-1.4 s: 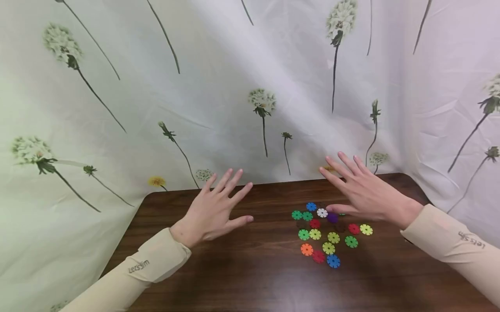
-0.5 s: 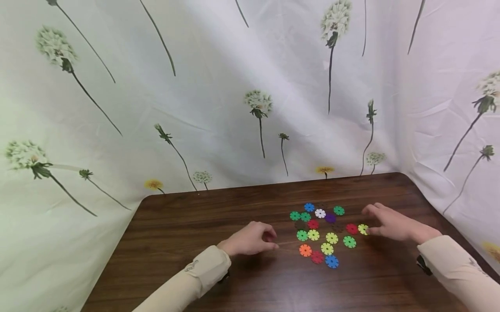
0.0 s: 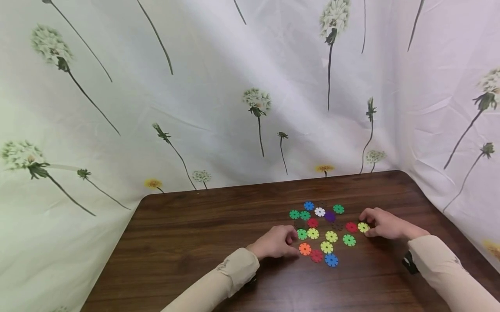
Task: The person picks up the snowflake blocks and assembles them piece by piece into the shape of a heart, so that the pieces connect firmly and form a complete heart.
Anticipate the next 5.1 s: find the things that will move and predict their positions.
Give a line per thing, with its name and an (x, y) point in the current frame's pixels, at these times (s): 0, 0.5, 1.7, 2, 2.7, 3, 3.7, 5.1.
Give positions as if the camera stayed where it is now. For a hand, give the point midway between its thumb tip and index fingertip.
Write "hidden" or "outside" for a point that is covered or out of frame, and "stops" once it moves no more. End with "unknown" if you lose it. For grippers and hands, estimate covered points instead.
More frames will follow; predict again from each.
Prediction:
orange snowflake block: (305, 249) (305, 248) (292, 249) (276, 229) (258, 211) (260, 209) (263, 200) (264, 198)
yellow snowflake block: (363, 227) (363, 227) (362, 223) (357, 214) (322, 194) (305, 196) (279, 202) (273, 199)
left hand: (288, 246) (296, 248) (283, 247) (269, 229) (249, 210) (252, 209) (253, 200) (253, 196)
right hand: (352, 228) (353, 229) (352, 223) (346, 212) (311, 193) (296, 195) (271, 203) (265, 203)

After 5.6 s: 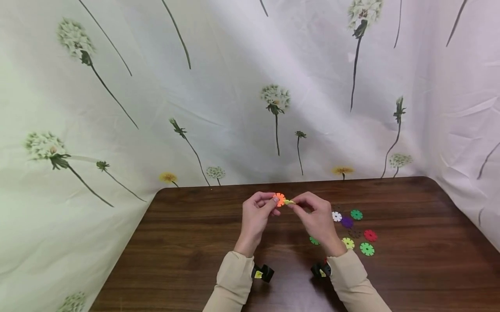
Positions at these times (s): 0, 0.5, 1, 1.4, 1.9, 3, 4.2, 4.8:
green snowflake block: (308, 219) (308, 219) (308, 219) (308, 219) (308, 219) (306, 222) (305, 208) (301, 197)
right hand: (280, 204) (279, 204) (284, 203) (305, 191) (307, 201) (297, 223) (296, 205) (294, 195)

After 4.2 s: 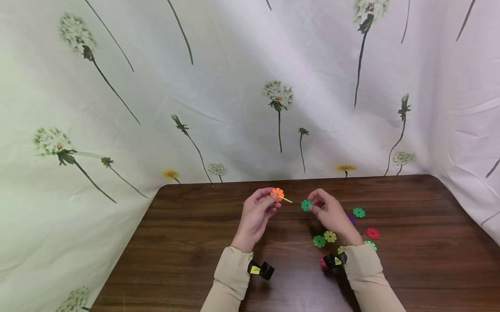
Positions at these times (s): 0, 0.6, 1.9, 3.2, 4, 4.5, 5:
orange snowflake block: (277, 194) (282, 198) (287, 202) (288, 203) stops
yellow snowflake block: (287, 200) (289, 205) (289, 211) (291, 213) (296, 213) (298, 208) (297, 206)
green snowflake block: (307, 205) (304, 195) (296, 197) (293, 198) (294, 199) (290, 195) (286, 195)
left hand: (266, 193) (270, 193) (275, 197) (276, 200) (279, 204) (277, 204) (275, 204)
right hand: (299, 203) (296, 192) (289, 195) (287, 196) (290, 196) (312, 185) (313, 199)

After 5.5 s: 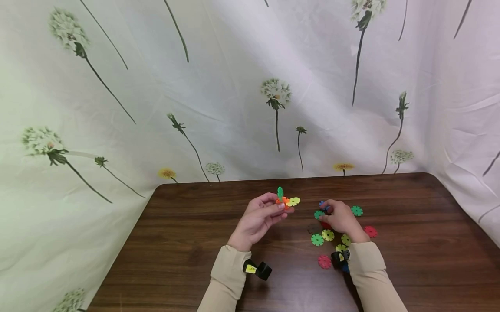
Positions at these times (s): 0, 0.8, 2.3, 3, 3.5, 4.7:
green snowflake block: (319, 215) (320, 216) (308, 194) (303, 196) (300, 197) (295, 197)
right hand: (310, 213) (309, 216) (299, 192) (294, 194) (291, 194) (288, 195)

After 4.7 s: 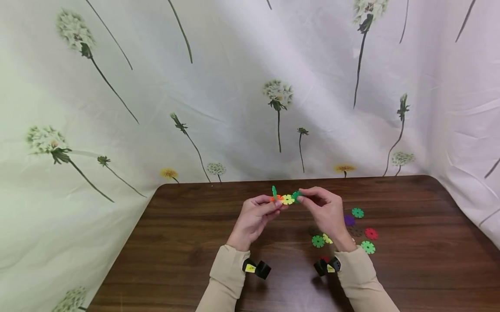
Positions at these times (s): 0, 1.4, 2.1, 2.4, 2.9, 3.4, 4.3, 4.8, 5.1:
orange snowflake block: (278, 199) (279, 201) (281, 200) (281, 203) (283, 205) (281, 208) stops
green snowflake block: (274, 192) (275, 192) (277, 193) (276, 195) (275, 200) (271, 201) stops
left hand: (268, 201) (270, 203) (273, 196) stops
right hand: (289, 195) (289, 196) (292, 193) (290, 193) (293, 190) (321, 185) (317, 207) (313, 210) (314, 211)

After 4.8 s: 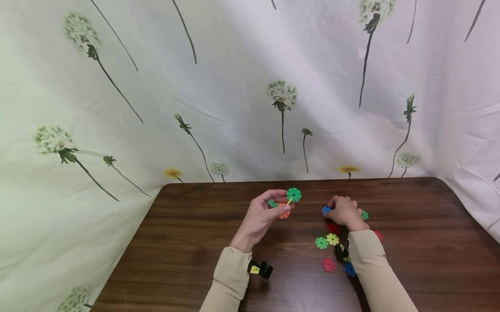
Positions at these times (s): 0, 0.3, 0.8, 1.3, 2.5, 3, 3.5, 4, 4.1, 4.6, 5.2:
blue snowflake block: (327, 211) (328, 212) (320, 202) (313, 197) (303, 198) (301, 199) (300, 200) (299, 199) stops
right hand: (317, 211) (318, 212) (311, 201) (304, 197) (294, 202) (292, 202) (291, 202) (290, 202) (291, 202) (323, 186) (330, 216)

